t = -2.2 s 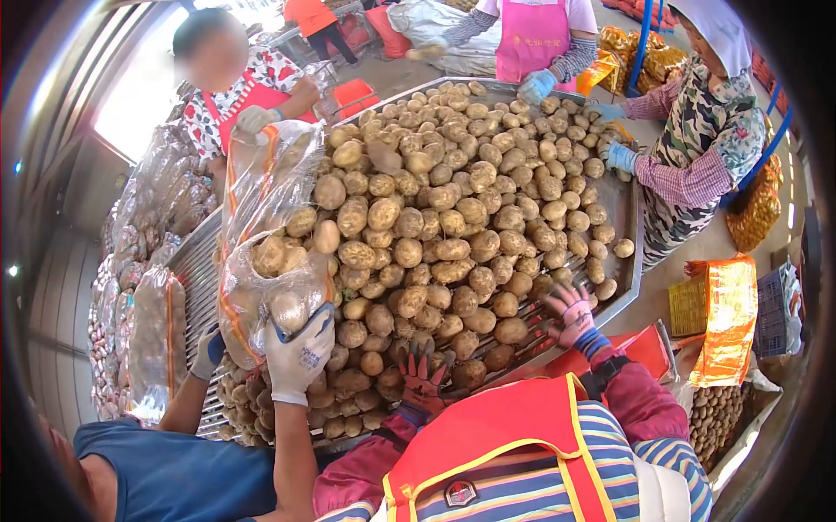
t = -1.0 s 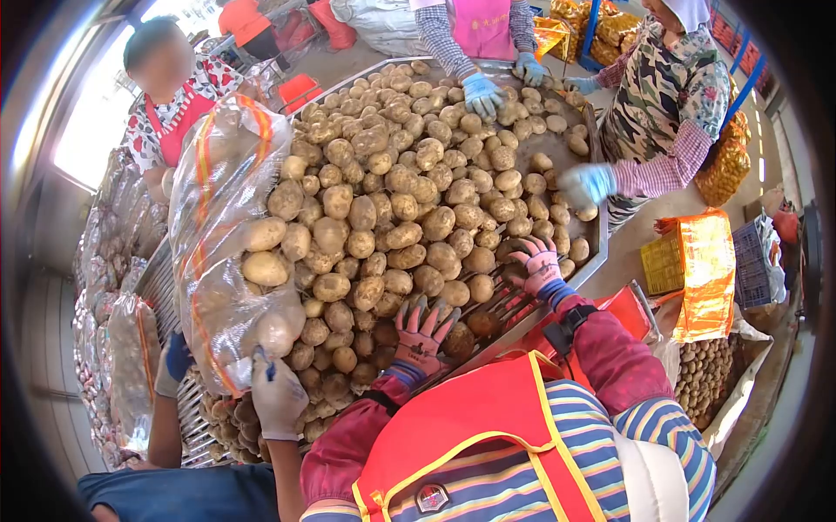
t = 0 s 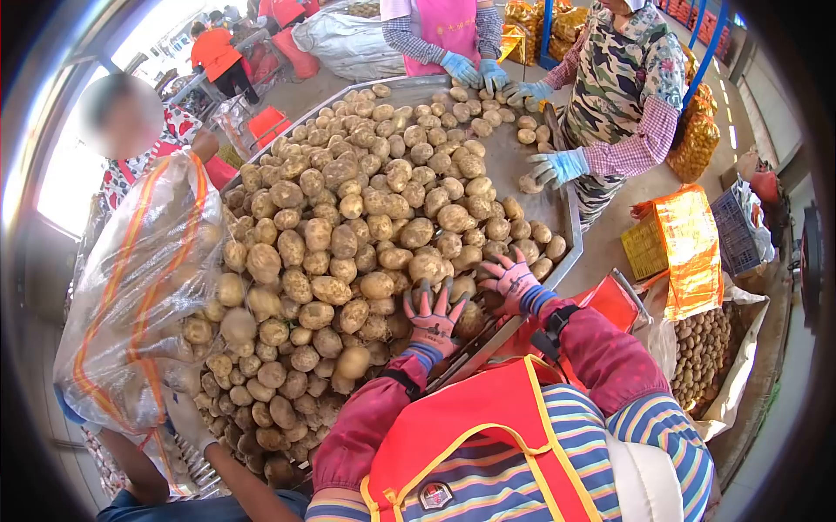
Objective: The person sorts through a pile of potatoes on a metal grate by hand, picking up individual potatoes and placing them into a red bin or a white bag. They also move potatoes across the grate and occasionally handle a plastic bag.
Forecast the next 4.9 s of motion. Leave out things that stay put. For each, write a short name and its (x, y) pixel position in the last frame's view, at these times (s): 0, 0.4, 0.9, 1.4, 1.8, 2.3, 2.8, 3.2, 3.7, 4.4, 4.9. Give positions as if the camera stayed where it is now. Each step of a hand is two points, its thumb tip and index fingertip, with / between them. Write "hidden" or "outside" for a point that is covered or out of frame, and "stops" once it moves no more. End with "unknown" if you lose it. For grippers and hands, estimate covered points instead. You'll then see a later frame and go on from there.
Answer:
large pale yellow potato: hidden hidden hidden hidden hidden hidden hidden hidden hidden (451, 289) (479, 281)
brown oval potato: hidden hidden hidden hidden hidden (492, 178) (514, 175) (559, 210) (700, 354) hidden hidden
left hand: (464, 344)/(463, 298) (427, 386)/(422, 348) (423, 376)/(436, 359) (365, 277)/(327, 247) (443, 285)/(438, 249) (433, 314)/(437, 276) (440, 343)/(442, 312) (434, 339)/(432, 306) (433, 333)/(441, 302) (435, 358)/(438, 326) (429, 346)/(416, 304)
right hand: (498, 313)/(481, 285) (491, 294)/(483, 260) (484, 317)/(476, 280) (497, 300)/(499, 257) (497, 300)/(504, 256) (494, 202)/(511, 172) (498, 186)/(518, 169) (551, 227)/(564, 194) (704, 360)/(700, 355) (459, 309)/(461, 272) (501, 267)/(471, 288)

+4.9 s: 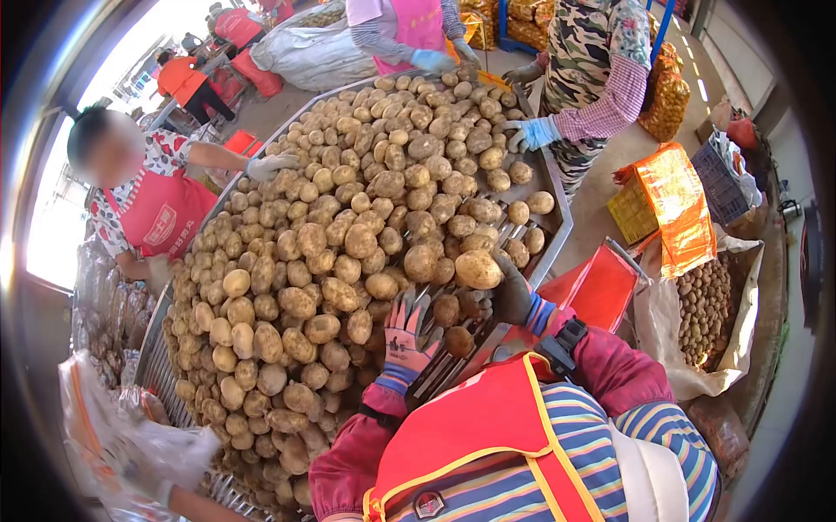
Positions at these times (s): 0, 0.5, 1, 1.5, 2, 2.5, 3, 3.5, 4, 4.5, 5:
large pale yellow potato: (478, 269) (511, 252) (473, 236) (474, 165) stops
left hand: (438, 340)/(419, 302) (450, 308)/(431, 264) (445, 234)/(461, 214) (455, 162)/(459, 136) (464, 307)/(460, 266) (440, 311)/(431, 275) (391, 236)/(366, 203) (455, 336)/(450, 304) (412, 329)/(386, 299) (380, 282)/(348, 253) (373, 274)/(346, 252)
right hand: (497, 252)/(471, 277) (508, 272)/(523, 243) (484, 263)/(483, 225) (490, 185)/(484, 154) (525, 266)/(526, 233) (479, 248)/(485, 214) (489, 293)/(487, 262) (488, 294)/(487, 264) (461, 334)/(444, 311) (493, 297)/(472, 280) (492, 288)/(481, 259)

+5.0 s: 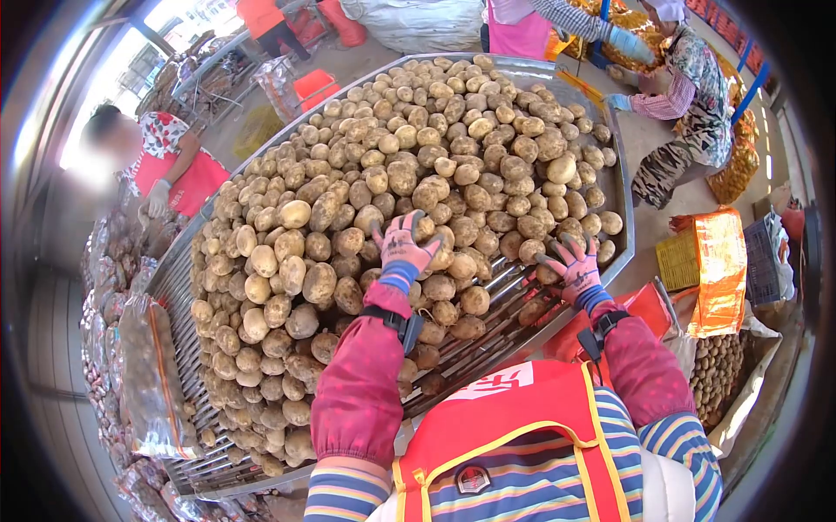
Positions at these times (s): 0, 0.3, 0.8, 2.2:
left hand: (442, 243)/(419, 213) (483, 298)/(470, 256) (473, 316)/(459, 274) (513, 295)/(505, 244)
right hand: (548, 291)/(546, 260) (548, 293)/(545, 260) (529, 284)/(530, 254) (548, 300)/(555, 253)

